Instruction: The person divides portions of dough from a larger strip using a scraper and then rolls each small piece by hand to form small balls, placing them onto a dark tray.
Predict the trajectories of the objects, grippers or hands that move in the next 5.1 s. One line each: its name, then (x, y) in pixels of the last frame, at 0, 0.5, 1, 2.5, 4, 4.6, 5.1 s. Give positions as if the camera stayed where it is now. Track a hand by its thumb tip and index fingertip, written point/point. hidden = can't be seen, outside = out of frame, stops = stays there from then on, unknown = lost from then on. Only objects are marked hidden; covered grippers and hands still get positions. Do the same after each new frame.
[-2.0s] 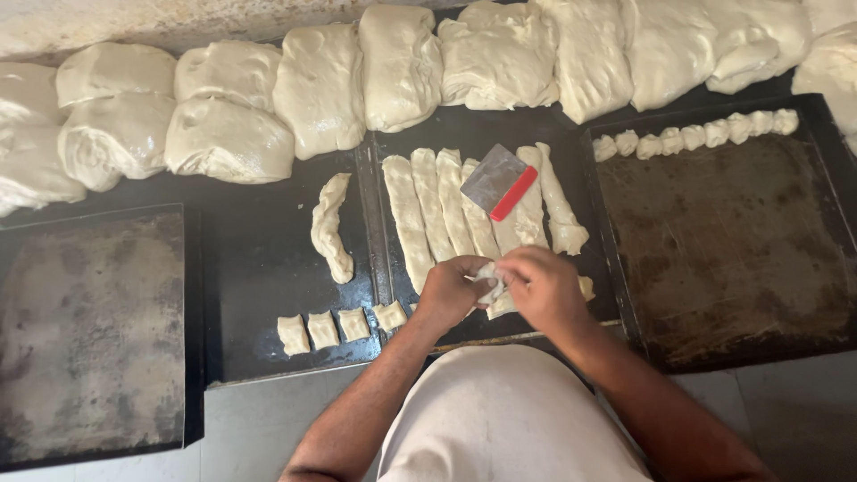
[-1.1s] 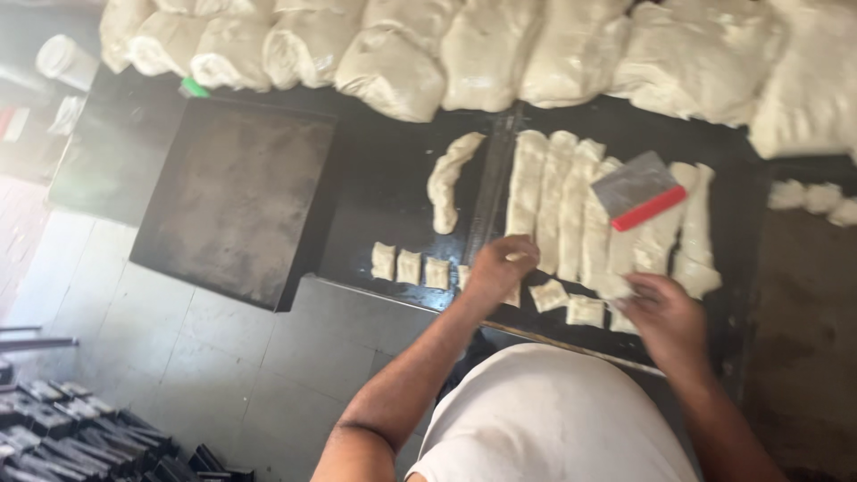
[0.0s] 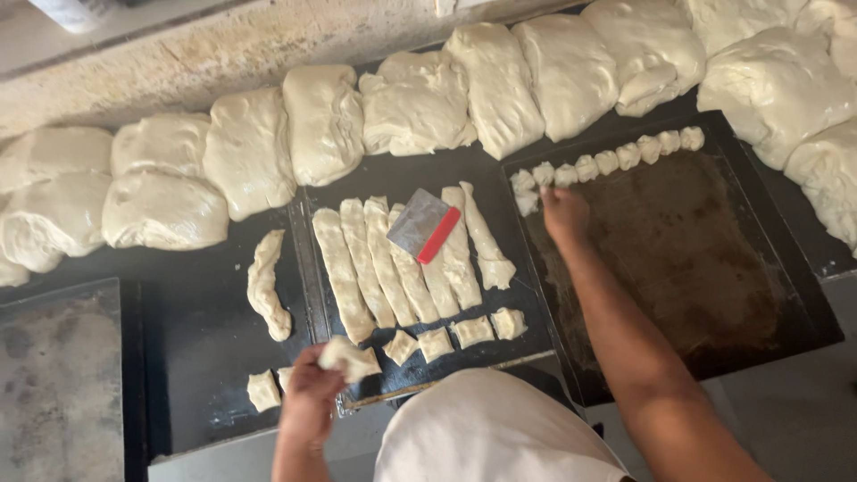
small dough piece: (343, 357) (393, 311) (359, 315) (424, 413) (413, 291) (525, 192) (525, 192)
left hand: (339, 365)/(336, 349) (412, 320)/(405, 302) (392, 307)/(392, 291) (385, 318)/(393, 307) (377, 305)/(383, 292) (333, 329)/(335, 319) (267, 382)/(247, 366)
right hand: (556, 187)/(556, 188) (446, 297)/(439, 291) (399, 330)/(390, 307) (434, 413)/(433, 399) (414, 302)/(415, 271) (558, 181)/(551, 197) (542, 253)/(544, 252)

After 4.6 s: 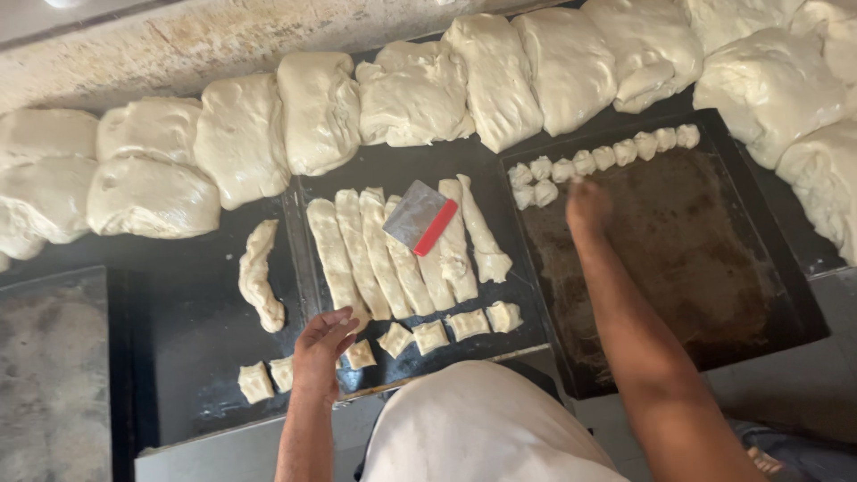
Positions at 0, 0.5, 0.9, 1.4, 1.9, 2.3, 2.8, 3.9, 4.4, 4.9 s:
small dough piece: (254, 383) (264, 377) (285, 374) (264, 396) (417, 297) (394, 312) (410, 314) (384, 313) (431, 322) (463, 413)
left hand: (344, 328)/(346, 318) (275, 376)/(256, 360) (294, 361)/(279, 345) (283, 397)/(261, 388) (411, 312)/(413, 294) (406, 323)/(394, 289) (421, 319)/(399, 291) (399, 314)/(394, 295) (417, 335)/(419, 319) (370, 299)/(375, 293)
right hand: (576, 179)/(569, 194) (559, 255)/(561, 253) (509, 258)/(511, 255) (511, 269)/(511, 263) (413, 316)/(421, 280) (414, 308)/(410, 287) (419, 300)/(420, 295) (409, 305)/(398, 294) (427, 330)/(432, 314) (540, 359)/(468, 363)

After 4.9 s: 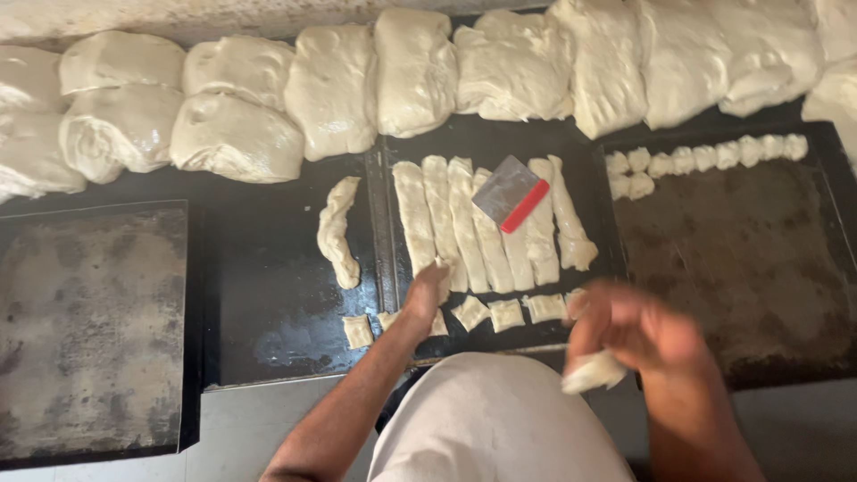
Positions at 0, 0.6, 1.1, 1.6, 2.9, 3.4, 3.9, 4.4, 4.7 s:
small dough piece: (593, 372) (503, 278) (501, 279) (547, 258) (669, 195) stops
small dough piece: (358, 331) (358, 331) (358, 331) (358, 331) (374, 319) (476, 279) (492, 281) (485, 290) (487, 288)
left hand: (448, 267)/(450, 263) (499, 291)/(487, 259) (489, 279)/(492, 261) (450, 282)/(459, 269) (378, 331)/(365, 325) (483, 292)/(471, 272) (483, 289)/(472, 276) (487, 293)/(484, 276) (483, 286)/(488, 269)
right hand: (681, 332)/(594, 327) (511, 276)/(514, 264) (515, 299)/(505, 291) (542, 271)/(554, 242) (607, 249)/(601, 249) (532, 267)/(519, 252) (516, 289)/(515, 268) (501, 291)/(499, 280) (508, 308)/(499, 296)

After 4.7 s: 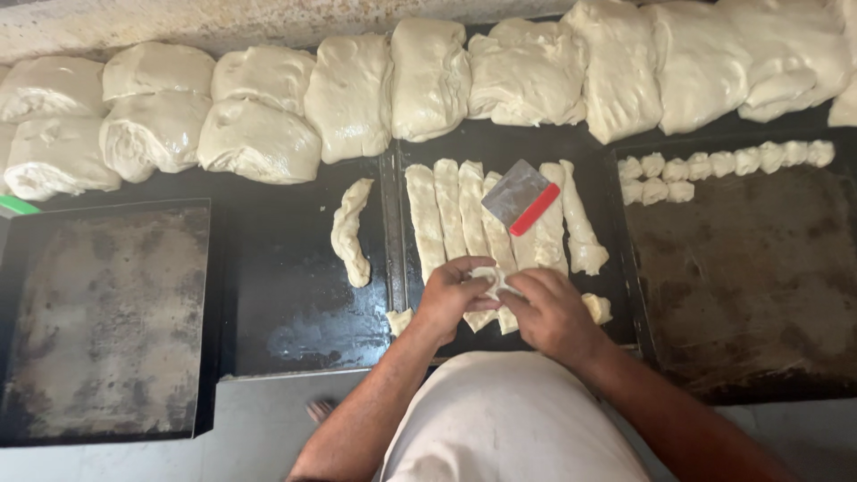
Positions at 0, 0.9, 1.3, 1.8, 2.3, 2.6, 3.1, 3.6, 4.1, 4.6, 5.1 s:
small dough piece: (491, 281) (534, 293) (611, 310) (520, 288) (514, 281) (516, 287) (791, 171) (707, 191) stops
small dough piece: (399, 321) (399, 321) (399, 321) (399, 321) (399, 321) (399, 321) (398, 322) (397, 323) (419, 296) (464, 284) (501, 288)
small dough scrap: (544, 253) (544, 253) (544, 253) (544, 253) (544, 253) (544, 253) (544, 253) (544, 253) (544, 253) (517, 272) hidden
left hand: (488, 280)/(494, 264) (508, 297)/(521, 285) (495, 290)/(492, 251) (518, 301)/(503, 266) (506, 279)/(511, 265) (465, 293)/(474, 279) (416, 309)/(420, 301) (396, 323)/(382, 309) (426, 305)/(420, 294) (470, 292)/(464, 282) (501, 302)/(493, 269)
right hand: (512, 302)/(503, 289) (529, 305)/(527, 297) (595, 243)/(574, 237) (524, 284)/(529, 276) (515, 298)/(518, 291) (508, 298)/(517, 270) (798, 171)/(814, 167) (744, 218)/(725, 222) (559, 266)/(562, 256) (522, 280)/(515, 266) (505, 288)/(506, 276)

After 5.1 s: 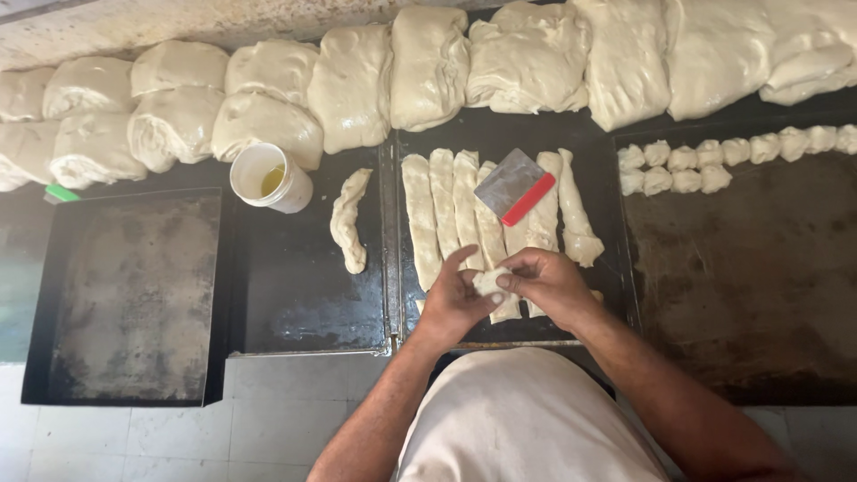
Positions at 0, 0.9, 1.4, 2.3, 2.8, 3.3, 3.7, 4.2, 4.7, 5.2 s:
small dough piece: (490, 283) (489, 278) (565, 318) (495, 272) (719, 178) (749, 175) stops
small dough piece: (431, 319) (431, 319) (431, 319) (431, 319) (431, 319) (431, 319) (441, 337) (463, 294) (485, 285) (469, 281)
small dough scrap: hidden hidden hidden hidden (543, 247) (543, 247) (543, 247) (548, 245) (552, 242) (567, 248)
left hand: (492, 296)/(484, 263) (492, 296)/(473, 251) (488, 273)/(488, 277) (491, 279)/(497, 262) (461, 277)/(469, 268) (431, 295)/(424, 287) (448, 330)/(436, 326) (467, 291)/(467, 277) (490, 292)/(484, 275) (474, 287)/(466, 270)
right hand: (496, 282)/(498, 269) (492, 283)/(490, 269) (551, 316)/(545, 301) (503, 292)/(497, 275) (726, 187)/(747, 172) (836, 188)/(822, 193) (632, 250)/(627, 254) (530, 250)/(524, 236) (568, 242)/(558, 224) (560, 251)/(565, 240)

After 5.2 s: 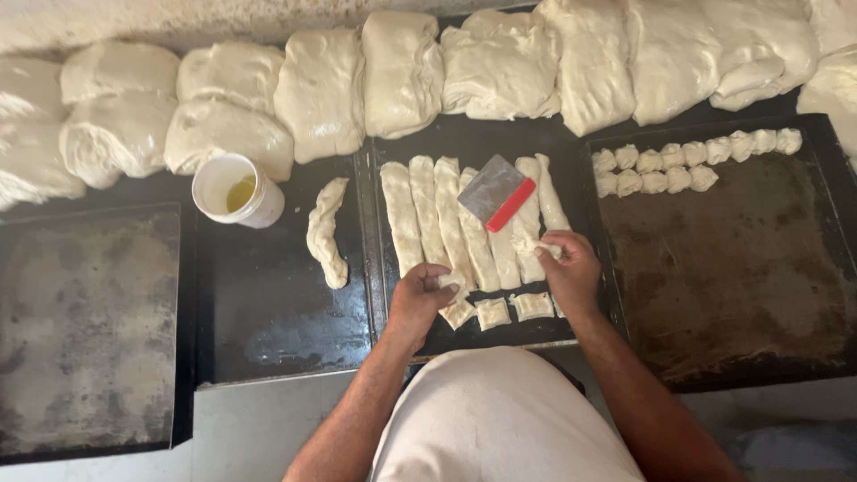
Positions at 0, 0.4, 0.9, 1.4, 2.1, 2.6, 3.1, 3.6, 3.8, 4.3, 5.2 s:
small dough piece: (453, 283) (444, 282) (457, 294) (468, 281) (495, 279) (504, 279) (501, 289) (511, 283) (550, 271) (789, 167) (690, 164)
small dough piece: (457, 313) (457, 313) (457, 313) (457, 313) (457, 313) (457, 313) (457, 313) (457, 313) (457, 313) (457, 313) (446, 267)
small dough scrap: (545, 249) (571, 240) (550, 262) (549, 273) hidden hidden hidden hidden hidden hidden hidden
left hand: (456, 289)/(447, 272) (447, 283)/(440, 271) (459, 289)/(450, 276) (470, 284)/(464, 271) (496, 290)/(487, 260) (507, 296)/(505, 271) (499, 297)/(498, 280) (492, 291)/(509, 271) (488, 286)/(496, 275) (442, 296)/(443, 293) (450, 276)/(442, 247)
right hand: (537, 252)/(541, 241) (565, 240)/(574, 231) (544, 271)/(542, 268) (543, 284)/(543, 266) (498, 276)/(499, 261) (520, 294)/(519, 284) (511, 284)/(506, 273) (514, 291)/(513, 272) (543, 277)/(548, 252) (803, 161)/(803, 164) (536, 265)/(539, 247)

